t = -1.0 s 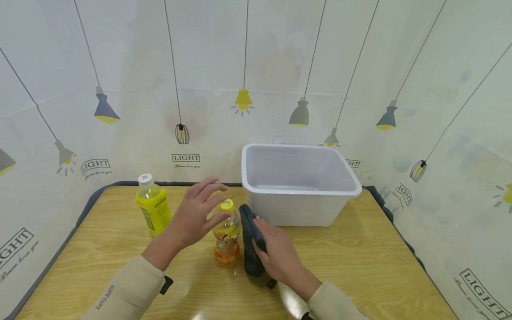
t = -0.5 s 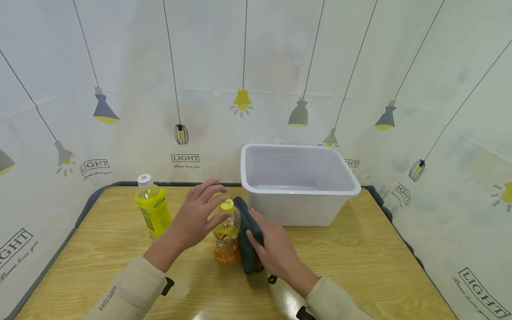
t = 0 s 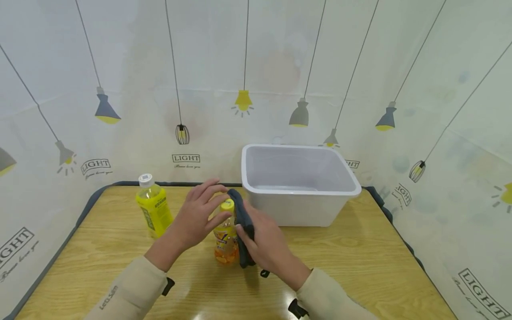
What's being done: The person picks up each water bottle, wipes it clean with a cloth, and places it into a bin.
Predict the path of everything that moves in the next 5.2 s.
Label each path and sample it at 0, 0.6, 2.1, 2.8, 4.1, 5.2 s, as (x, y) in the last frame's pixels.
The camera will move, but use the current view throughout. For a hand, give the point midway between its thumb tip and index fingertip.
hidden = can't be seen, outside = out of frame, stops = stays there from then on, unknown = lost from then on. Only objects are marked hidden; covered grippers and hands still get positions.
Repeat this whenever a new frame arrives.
dark folded cloth: (243, 228) (240, 228) (264, 244) (255, 245) (240, 223) (260, 244)
right hand: (241, 210) (236, 208) (245, 252) (242, 230) (239, 212) (242, 246)

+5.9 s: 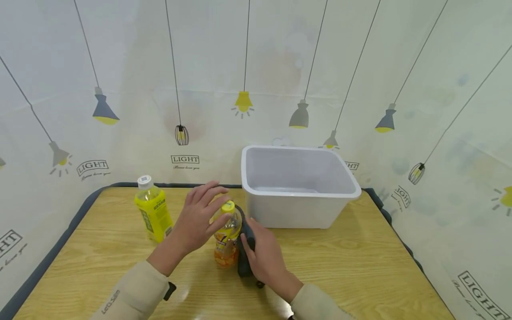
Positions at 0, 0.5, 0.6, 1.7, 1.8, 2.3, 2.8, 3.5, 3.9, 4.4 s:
dark folded cloth: (246, 242) (240, 225) (238, 223) (263, 248) (264, 248) (264, 246) (256, 244) (252, 238) (250, 232) (241, 223)
right hand: (243, 222) (238, 211) (239, 215) (244, 254) (244, 257) (249, 245) (255, 229) (256, 221) (252, 214) (240, 208)

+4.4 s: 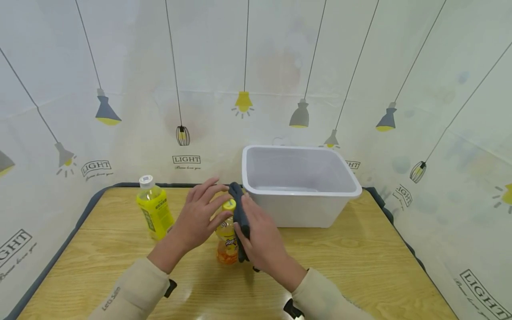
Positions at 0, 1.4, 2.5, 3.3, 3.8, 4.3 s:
dark folded cloth: (241, 222) (259, 243) (249, 239) (241, 223) (244, 226) (262, 245)
right hand: (240, 207) (245, 244) (246, 215) (241, 212) (246, 217) (245, 249)

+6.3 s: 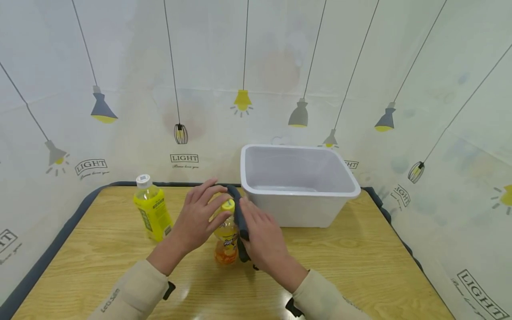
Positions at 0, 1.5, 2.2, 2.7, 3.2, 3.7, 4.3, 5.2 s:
dark folded cloth: (239, 222) (259, 243) (260, 244) (261, 241) (302, 241) (312, 252) (302, 258) (299, 261)
right hand: (242, 213) (243, 246) (246, 247) (265, 228) (305, 221) (308, 238) (275, 260) (275, 256)

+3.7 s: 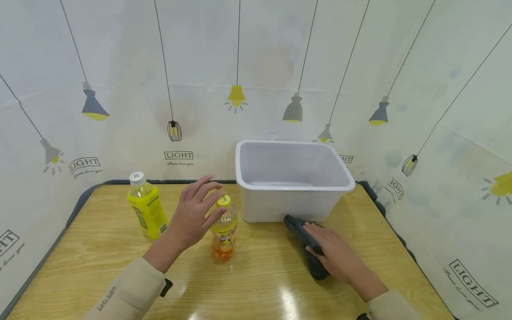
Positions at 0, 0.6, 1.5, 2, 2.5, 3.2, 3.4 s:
orange drink bottle with yellow cap: (224, 230) (224, 231) (224, 230) (224, 230) (217, 205) (213, 145) (220, 133)
dark folded cloth: (308, 246) (298, 252) (295, 256) stops
left hand: (228, 199) (229, 200) (228, 199) (227, 198) (215, 173) (202, 104) (207, 91)
right hand: (303, 233) (271, 255) (271, 251) (301, 224) (335, 208) (346, 178) (341, 177)

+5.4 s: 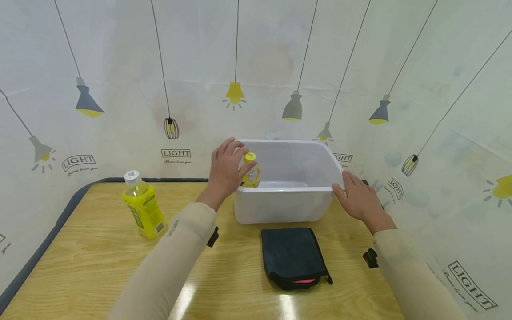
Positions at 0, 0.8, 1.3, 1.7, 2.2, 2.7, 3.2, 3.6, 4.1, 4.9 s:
yellow drink bottle with white cap: (143, 206) (143, 206) (143, 206) (143, 206) (143, 206) (143, 206) (139, 210) (140, 209) (142, 212) (158, 220)
left hand: (253, 157) (253, 164) (248, 159) (227, 150) (191, 156) (154, 166) (143, 175) (144, 176) (148, 178) (167, 186)

